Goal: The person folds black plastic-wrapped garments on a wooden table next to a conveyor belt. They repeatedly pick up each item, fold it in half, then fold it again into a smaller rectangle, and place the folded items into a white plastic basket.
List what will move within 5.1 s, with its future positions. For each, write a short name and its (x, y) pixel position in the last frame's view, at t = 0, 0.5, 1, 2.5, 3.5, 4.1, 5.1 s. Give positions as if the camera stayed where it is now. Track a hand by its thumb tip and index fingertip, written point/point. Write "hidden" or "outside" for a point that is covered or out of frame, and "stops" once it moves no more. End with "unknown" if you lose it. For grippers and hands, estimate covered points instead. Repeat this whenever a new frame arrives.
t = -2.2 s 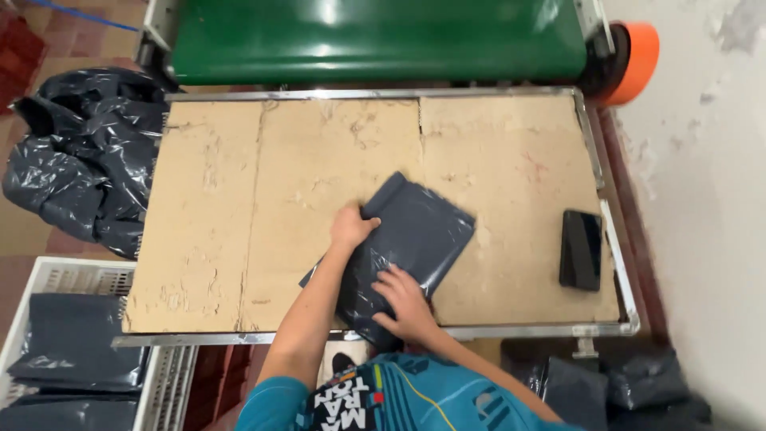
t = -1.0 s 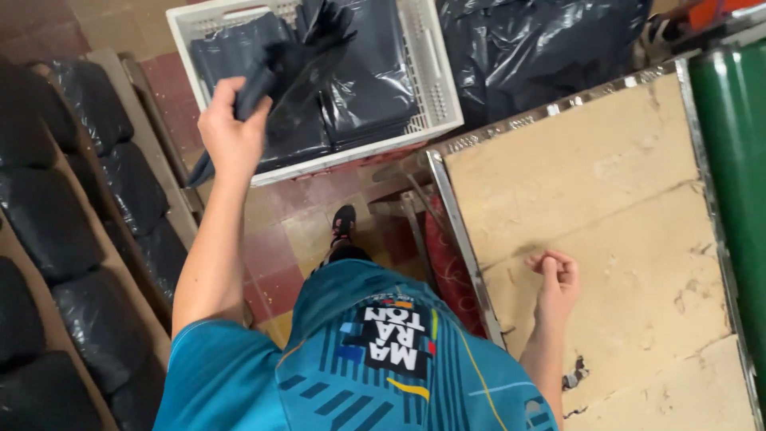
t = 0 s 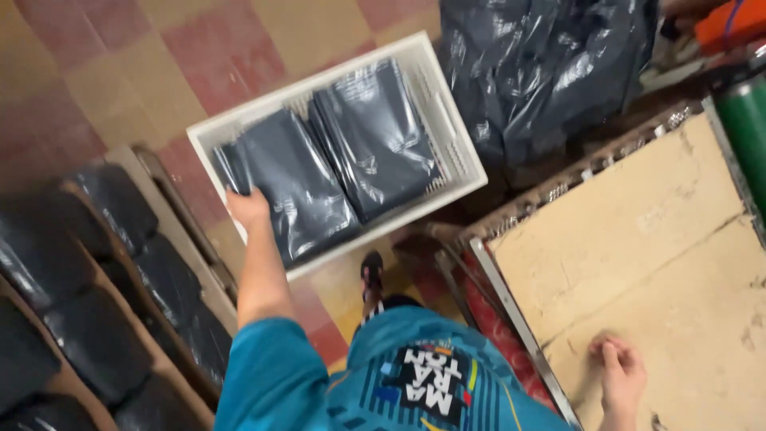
left hand: (250, 185)/(226, 184) (394, 171)/(379, 144) (687, 342)/(696, 324) (663, 360)/(673, 341) (673, 368)/(687, 349) (678, 370)/(676, 355) outside
right hand: (608, 340)/(609, 336) (597, 326)/(609, 315) (672, 401)/(694, 389) outside outside outside outside

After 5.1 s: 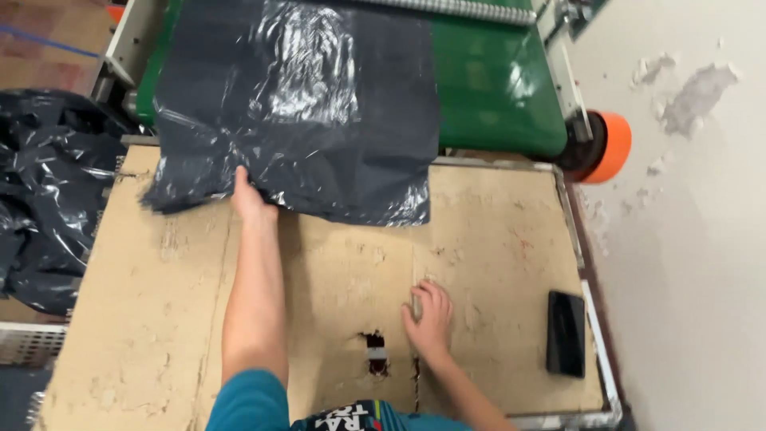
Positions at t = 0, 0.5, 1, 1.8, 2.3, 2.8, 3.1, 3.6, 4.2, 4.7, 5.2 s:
black plastic bag: (297, 108) (283, 277) outside (300, 242) (289, 258) (297, 266) (310, 266) (329, 277) (313, 321) (299, 336) (312, 307)
left hand: (243, 165)/(248, 164) (76, 364)/(89, 356) outside (148, 346)/(125, 354) (133, 338)/(127, 341) (121, 351)/(119, 358) (151, 358)/(132, 365) (160, 349)/(145, 350) (123, 376)/(114, 384) (121, 391)/(112, 396) (273, 354)/(264, 319)
right hand: (405, 306)/(411, 291) (434, 261)/(450, 228) outside (453, 265)/(442, 269) (438, 310)/(453, 299) (446, 324)/(445, 315) (454, 327)/(450, 319) (464, 357)/(472, 348) (463, 389)/(469, 383) (458, 385)/(465, 380) (353, 374)/(363, 334)

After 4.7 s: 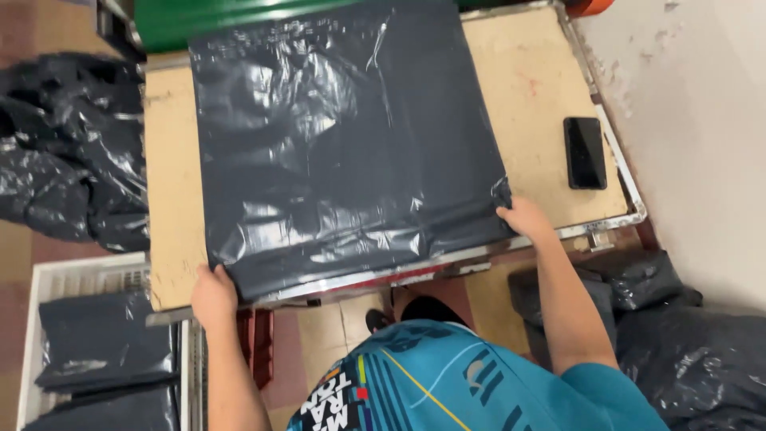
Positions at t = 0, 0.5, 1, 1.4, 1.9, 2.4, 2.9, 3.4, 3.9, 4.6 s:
black plastic bag: (347, 146) (351, 142) (346, 136) (343, 134) (341, 152) (345, 167) (345, 169) (337, 120) (343, 178) (349, 181)
left hand: (218, 263)/(212, 270) (330, 210)/(313, 183) (311, 107)/(287, 87) (341, 94)/(325, 73) (273, 115)/(258, 129) (189, 152)/(186, 133) (265, 114)/(251, 92) (171, 84)/(182, 87) (233, 238)/(239, 233) (316, 237)/(288, 204)
right hand: (496, 206)/(501, 205) (401, 209)/(401, 178) (416, 58)/(435, 33) (427, 24)/(440, 15) (454, 65)/(450, 70) (493, 104)/(473, 97) (420, 81)/(417, 60) (466, 25)/(463, 26) (490, 202)/(483, 202) (391, 204)/(398, 166)

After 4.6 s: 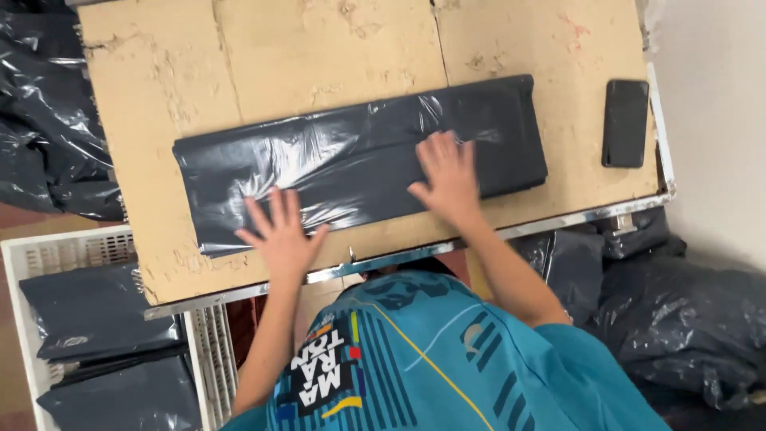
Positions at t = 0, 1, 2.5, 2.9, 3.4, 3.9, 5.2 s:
black plastic bag: (361, 163) (379, 150) (398, 213) (443, 159) (458, 157) (440, 162) outside
left hand: (327, 228)/(293, 192) (259, 116)/(243, 137) (342, 181)/(353, 202) (348, 169)/(342, 177) (370, 148)/(359, 155) (430, 86)/(418, 79) outside
right hand: (409, 187)/(418, 144) (474, 56)/(491, 81) (381, 262)/(376, 259) (431, 236)/(429, 218) (457, 211)/(464, 204) (487, 145)/(508, 116) (68, 362)/(45, 343)

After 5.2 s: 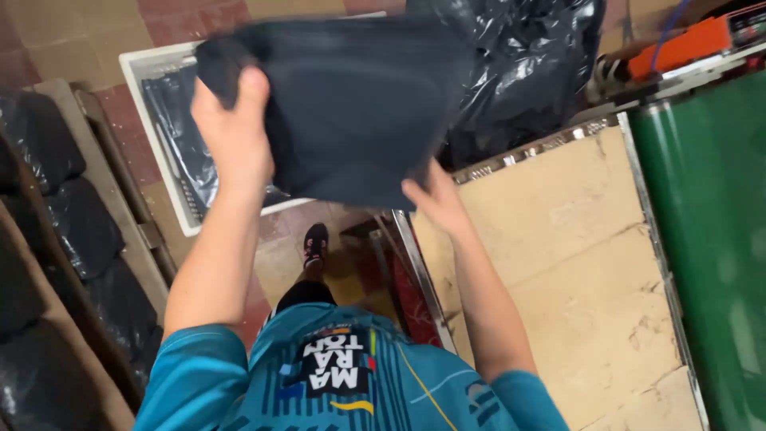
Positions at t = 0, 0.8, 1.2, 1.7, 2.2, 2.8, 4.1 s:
black plastic bag: (345, 110) (318, 80) (322, 86) (334, 69) (340, 82) (426, 212) (426, 212)
left hand: (259, 76)/(253, 64) (283, 54)/(271, 55) (290, 101)/(268, 85) (326, 107)/(312, 60) (343, 110)/(333, 77) (499, 330)/(501, 316) (533, 371)/(544, 358)
right hand: (407, 184)/(413, 153) (372, 125)/(379, 123) (372, 128)/(380, 125) (378, 104)/(380, 98) (546, 206)/(551, 190) (576, 419)/(601, 422) outside

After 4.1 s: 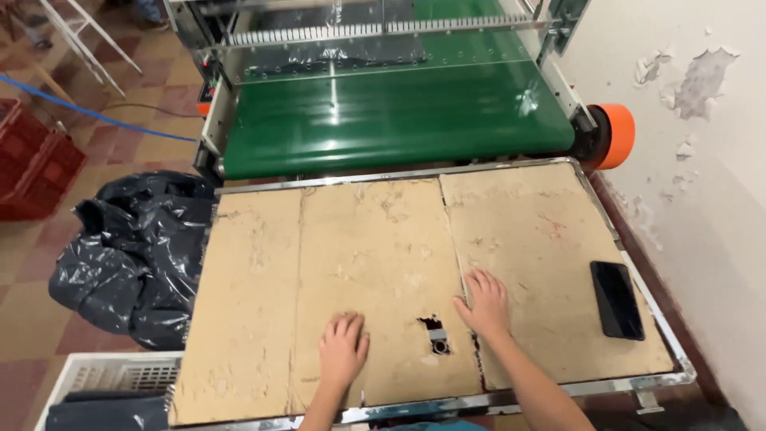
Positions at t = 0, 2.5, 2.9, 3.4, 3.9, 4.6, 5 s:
black plastic bag: (335, 50) (365, 302) (357, 251) (358, 251) (355, 252) stops
left hand: (367, 334)/(363, 317) (178, 235)/(173, 251) (249, 316)/(224, 317) (239, 342)/(231, 350) (248, 353)/(233, 353) (221, 366)/(226, 371) (219, 363)/(219, 380)
right hand: (455, 296)/(465, 274) (570, 309)/(561, 295) (496, 258)/(490, 271) (490, 305)/(498, 291) (496, 321)/(501, 311) (500, 324)/(503, 317) (505, 328)/(506, 328)

